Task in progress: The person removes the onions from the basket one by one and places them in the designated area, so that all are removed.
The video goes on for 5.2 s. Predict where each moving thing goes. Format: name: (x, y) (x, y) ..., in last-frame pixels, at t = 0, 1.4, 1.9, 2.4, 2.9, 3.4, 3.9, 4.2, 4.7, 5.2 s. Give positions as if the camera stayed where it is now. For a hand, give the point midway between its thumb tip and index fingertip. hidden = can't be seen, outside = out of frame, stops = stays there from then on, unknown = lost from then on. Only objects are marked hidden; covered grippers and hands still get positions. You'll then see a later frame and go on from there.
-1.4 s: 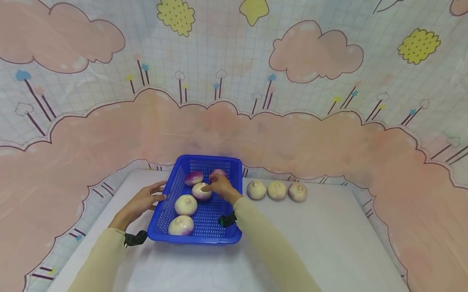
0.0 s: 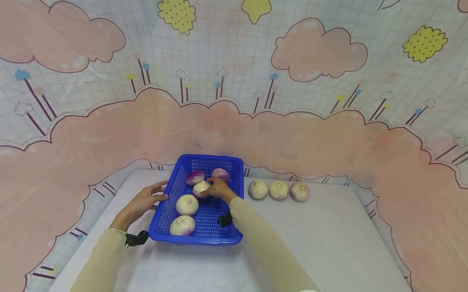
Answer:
white onion with purple base: (202, 190) (218, 168) (239, 169) (264, 173) (291, 179) (306, 186) (318, 189) (320, 190) stops
right hand: (199, 188) (216, 168) (237, 169) (262, 174) (288, 178) (303, 185) (316, 188) (319, 190) stops

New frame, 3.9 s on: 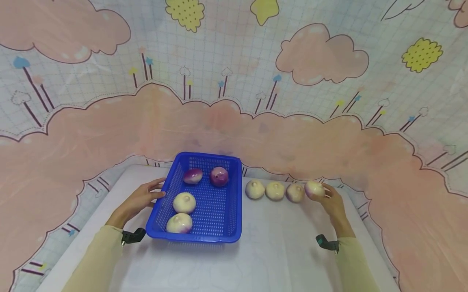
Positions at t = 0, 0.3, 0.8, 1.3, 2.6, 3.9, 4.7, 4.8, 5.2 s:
right hand: (312, 190) (315, 191) (315, 191) (315, 193) (304, 184) (255, 180) (221, 175) (216, 176) (196, 179)

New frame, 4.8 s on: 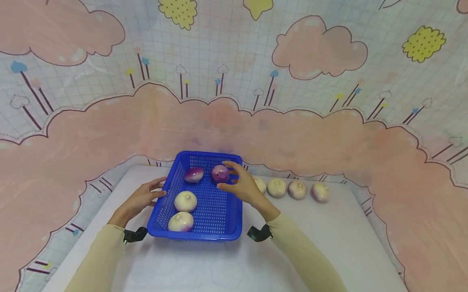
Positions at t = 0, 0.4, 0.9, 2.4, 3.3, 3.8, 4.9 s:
round white onion: (186, 202) (186, 202) (186, 202) (186, 202) (185, 193) (191, 183) (228, 177)
right hand: (215, 174) (195, 177) (183, 186) (181, 198) (181, 189) (188, 178) (227, 172)

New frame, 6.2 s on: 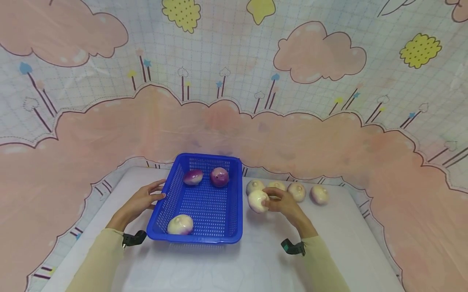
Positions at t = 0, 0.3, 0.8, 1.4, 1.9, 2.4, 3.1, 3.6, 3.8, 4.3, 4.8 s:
round white onion: (259, 201) (258, 205) (257, 209) stops
right hand: (258, 197) (257, 202) (255, 206) (256, 205) (263, 197) (262, 187) (235, 186) (205, 186) (192, 191) (178, 205) (175, 212)

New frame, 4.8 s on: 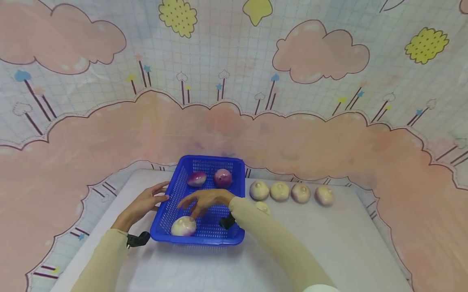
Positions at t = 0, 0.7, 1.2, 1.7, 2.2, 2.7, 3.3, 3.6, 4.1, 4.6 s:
large white onion with purple patch: (184, 227) (183, 226) (184, 220) (186, 210) (194, 201) (222, 193) (255, 193) (267, 196) (279, 200) (284, 207)
right hand: (179, 214) (178, 224) (180, 217) (182, 207) (193, 199) (221, 191) (255, 192) (267, 195) (278, 199) (283, 206)

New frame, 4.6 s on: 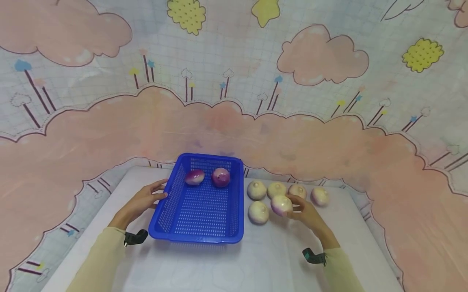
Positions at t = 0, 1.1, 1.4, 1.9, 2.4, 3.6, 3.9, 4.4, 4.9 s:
right hand: (281, 204) (283, 207) (286, 199) (278, 187) (254, 176) (206, 167) (203, 170) (196, 173) (190, 176)

